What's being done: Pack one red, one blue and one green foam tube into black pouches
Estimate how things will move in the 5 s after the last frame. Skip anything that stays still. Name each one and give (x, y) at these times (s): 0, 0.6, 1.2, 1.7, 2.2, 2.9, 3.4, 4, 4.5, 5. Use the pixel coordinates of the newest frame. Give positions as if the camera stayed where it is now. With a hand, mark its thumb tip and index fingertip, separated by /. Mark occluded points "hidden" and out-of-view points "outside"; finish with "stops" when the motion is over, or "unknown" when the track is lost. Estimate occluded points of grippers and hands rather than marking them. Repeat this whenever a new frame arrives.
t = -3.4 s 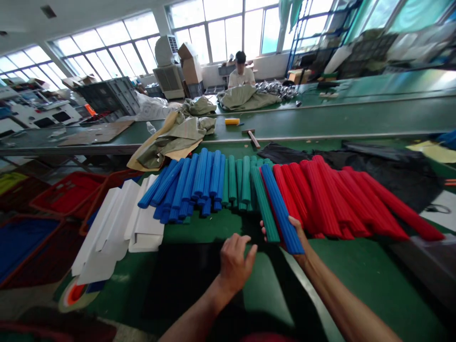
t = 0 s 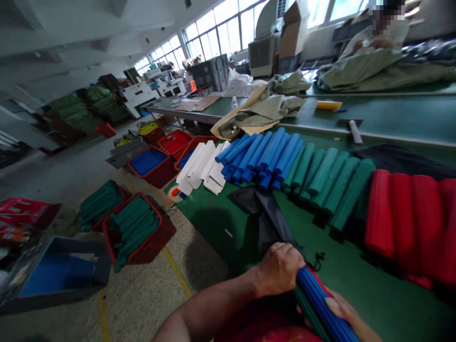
bunch of red, green and blue foam tubes: (318, 304) (339, 321) (348, 340) (313, 261) (283, 218) (264, 217) (226, 210) (229, 201) (236, 210) hidden
black drawstring pouch: (269, 223) (274, 226) (284, 246) (277, 236) (273, 223) (246, 224) (235, 226) (232, 219) (217, 199) (231, 228)
left hand: (305, 265)/(302, 264) (267, 259)/(269, 259) (305, 306)/(300, 315) (295, 266)/(289, 267) unknown
right hand: (320, 296)/(301, 288) (339, 299)/(311, 288) (338, 305)/(326, 305) (363, 276)/(347, 294) (310, 227)/(321, 244) (276, 225)/(290, 237) (258, 227)/(270, 236) (249, 209)/(258, 215) (250, 199)/(252, 205) (262, 219)/(266, 219)

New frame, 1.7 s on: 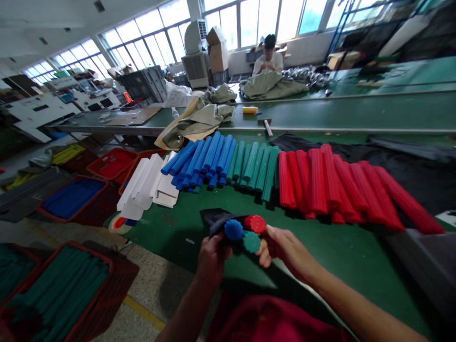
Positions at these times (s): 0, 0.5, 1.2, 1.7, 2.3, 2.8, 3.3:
bunch of red, green and blue foam tubes: (247, 232) (222, 208) (204, 212) (171, 219) (172, 210) (187, 216) hidden
black drawstring pouch: (219, 224) (217, 215) (199, 225) (191, 232) (187, 226) (171, 213) (195, 236)
right hand: (265, 227)/(262, 244) (233, 207)/(241, 216) (207, 215)/(219, 220) (193, 223)/(203, 226) (185, 210)/(192, 212) (197, 201)/(199, 206) (214, 215)/(220, 214)

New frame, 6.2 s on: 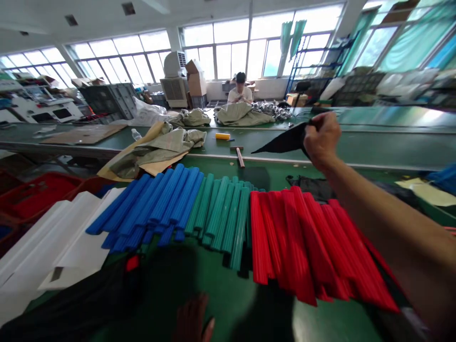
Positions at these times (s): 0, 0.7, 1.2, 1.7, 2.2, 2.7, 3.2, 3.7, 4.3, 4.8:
black drawstring pouch: (286, 141) outside outside outside outside outside stops
left hand: (210, 315)/(207, 299) (170, 330)/(191, 320) outside outside outside (241, 255)/(240, 266) (209, 236)/(201, 232) (185, 203)/(178, 208) (244, 274)/(237, 259) (267, 288)/(255, 264)
right hand: (310, 129)/(309, 121) outside (217, 336)/(200, 325) outside (217, 312)/(226, 313) (254, 249)/(258, 254) (235, 246)/(235, 244) (256, 243)/(241, 238) (244, 248)/(240, 244) unknown

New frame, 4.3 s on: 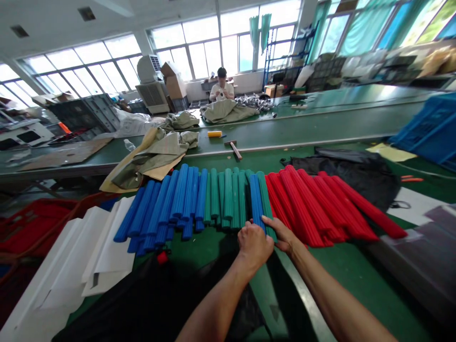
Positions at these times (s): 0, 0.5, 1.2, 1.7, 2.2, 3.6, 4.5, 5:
black drawstring pouch: (207, 294) (207, 294) (190, 318) (177, 323) (190, 296) (224, 326) outside outside
bunch of red, green and blue foam tubes: (260, 202) (269, 202) outside (298, 335) (295, 336) outside outside (287, 313)
left hand: (266, 237)/(257, 229) (287, 238)/(274, 226) (238, 291)/(239, 297) (218, 286)/(223, 291) (235, 311)/(235, 314) (267, 317)/(273, 339) outside (227, 337)/outside

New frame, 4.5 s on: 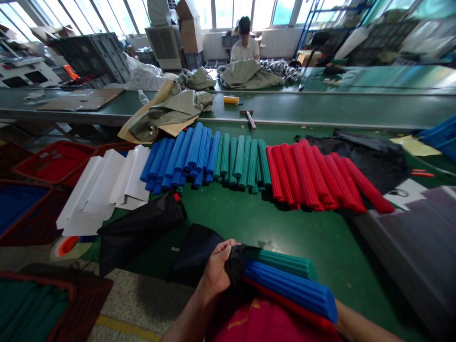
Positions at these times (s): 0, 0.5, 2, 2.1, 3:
black drawstring pouch: (207, 256) (252, 263) (222, 282) (181, 267) (161, 242)
bunch of red, green and blue foam tubes: (289, 244) (278, 229) (243, 249) (215, 233) hidden
left hand: (231, 246)/(231, 251) (235, 227)/(235, 240) (191, 210)/(189, 232) (163, 200)/(165, 222) (209, 242)/(202, 230)

